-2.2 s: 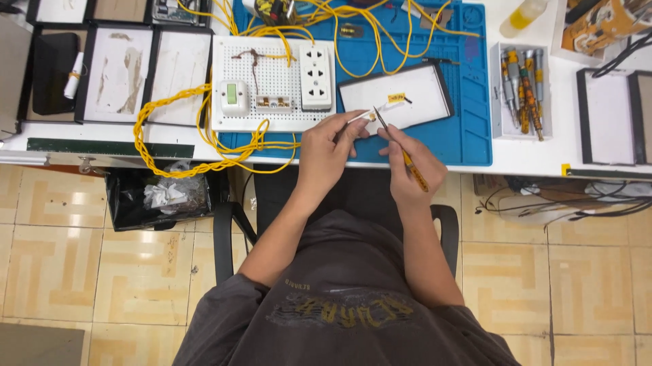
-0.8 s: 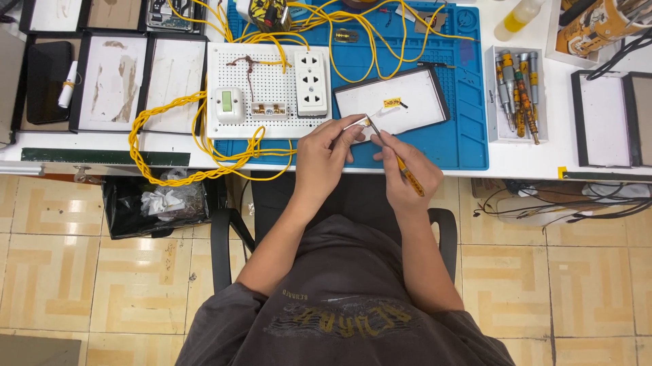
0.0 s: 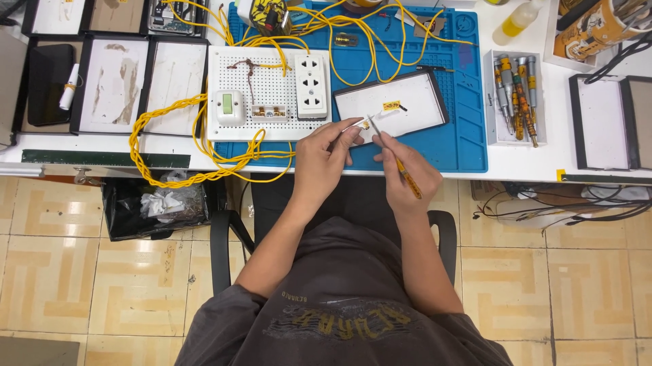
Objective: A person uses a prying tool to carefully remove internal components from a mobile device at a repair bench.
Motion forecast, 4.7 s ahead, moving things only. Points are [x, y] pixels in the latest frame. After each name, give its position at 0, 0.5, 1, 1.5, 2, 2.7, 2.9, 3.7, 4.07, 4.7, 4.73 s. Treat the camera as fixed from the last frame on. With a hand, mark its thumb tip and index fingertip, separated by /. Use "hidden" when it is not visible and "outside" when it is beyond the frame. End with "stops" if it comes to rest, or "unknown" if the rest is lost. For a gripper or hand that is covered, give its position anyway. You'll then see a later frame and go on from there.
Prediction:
right hand: [387, 148]/[382, 134] [388, 149]/[385, 135] [389, 154]/[384, 141] [391, 151]/[386, 139] [396, 150]/[391, 137] [400, 151]/[396, 136] [399, 151]/[394, 135] [383, 150]/[382, 139] [387, 150]/[385, 138] stops

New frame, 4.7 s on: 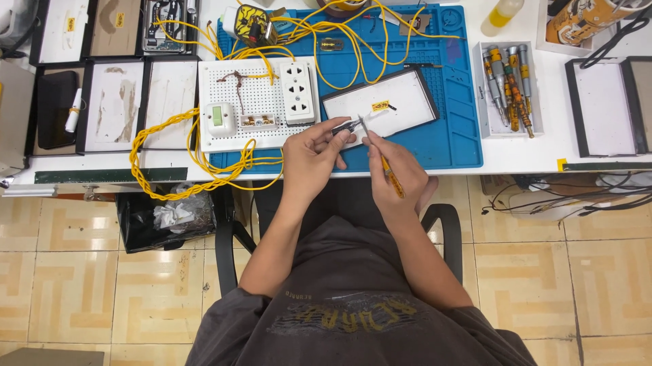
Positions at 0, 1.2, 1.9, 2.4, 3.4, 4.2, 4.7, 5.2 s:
orange-handled prying blade: [383, 160] [383, 155] [384, 163] [376, 166] [374, 166] [383, 160] [372, 168] [377, 167]
right hand: [373, 146]/[370, 133] [372, 145]/[369, 134] [370, 148]/[365, 137] stops

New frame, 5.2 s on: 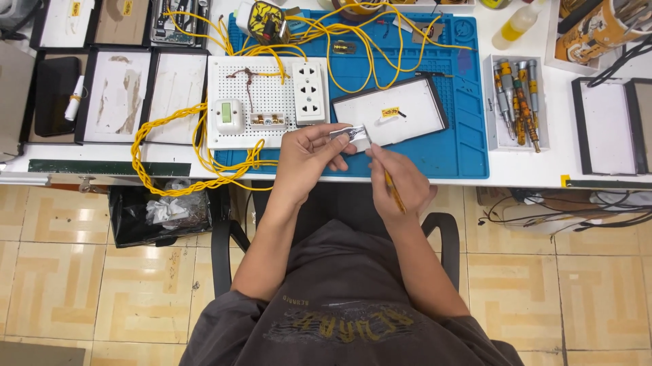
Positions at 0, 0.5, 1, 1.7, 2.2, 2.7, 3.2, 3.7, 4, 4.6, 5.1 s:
orange-handled prying blade: [386, 174] [388, 162] [432, 173] [552, 102] hidden hidden hidden hidden hidden hidden hidden
small flat black and silver phone component: [347, 133] [346, 133] [346, 131] [353, 133] [352, 130] [364, 140] [424, 121] [426, 125] [390, 136] [322, 159] [333, 154]
white workbench drawer: [61, 181] [61, 181] [61, 181] [61, 181] [61, 181] [61, 181] [61, 181] [61, 181] [61, 181] [27, 190] outside
left hand: [346, 137]/[348, 127] [346, 138]/[348, 128] [345, 139]/[348, 124] [354, 139]/[353, 125] [357, 142]/[355, 123] [363, 150]/[365, 130] [345, 173]/[345, 196] [98, 229]/[92, 234] [44, 202]/[77, 193] [51, 192]/[50, 200] [22, 310]/outside
right hand: [376, 154]/[372, 144] [378, 151]/[375, 142] [429, 158]/[436, 154] [555, 106]/[544, 82] [483, 110]/[481, 94] [374, 143]/[372, 128] [446, 117]/[446, 124] [437, 112]/[433, 110] [404, 124]/[397, 129] [303, 153]/[304, 153] [311, 143]/[319, 141]

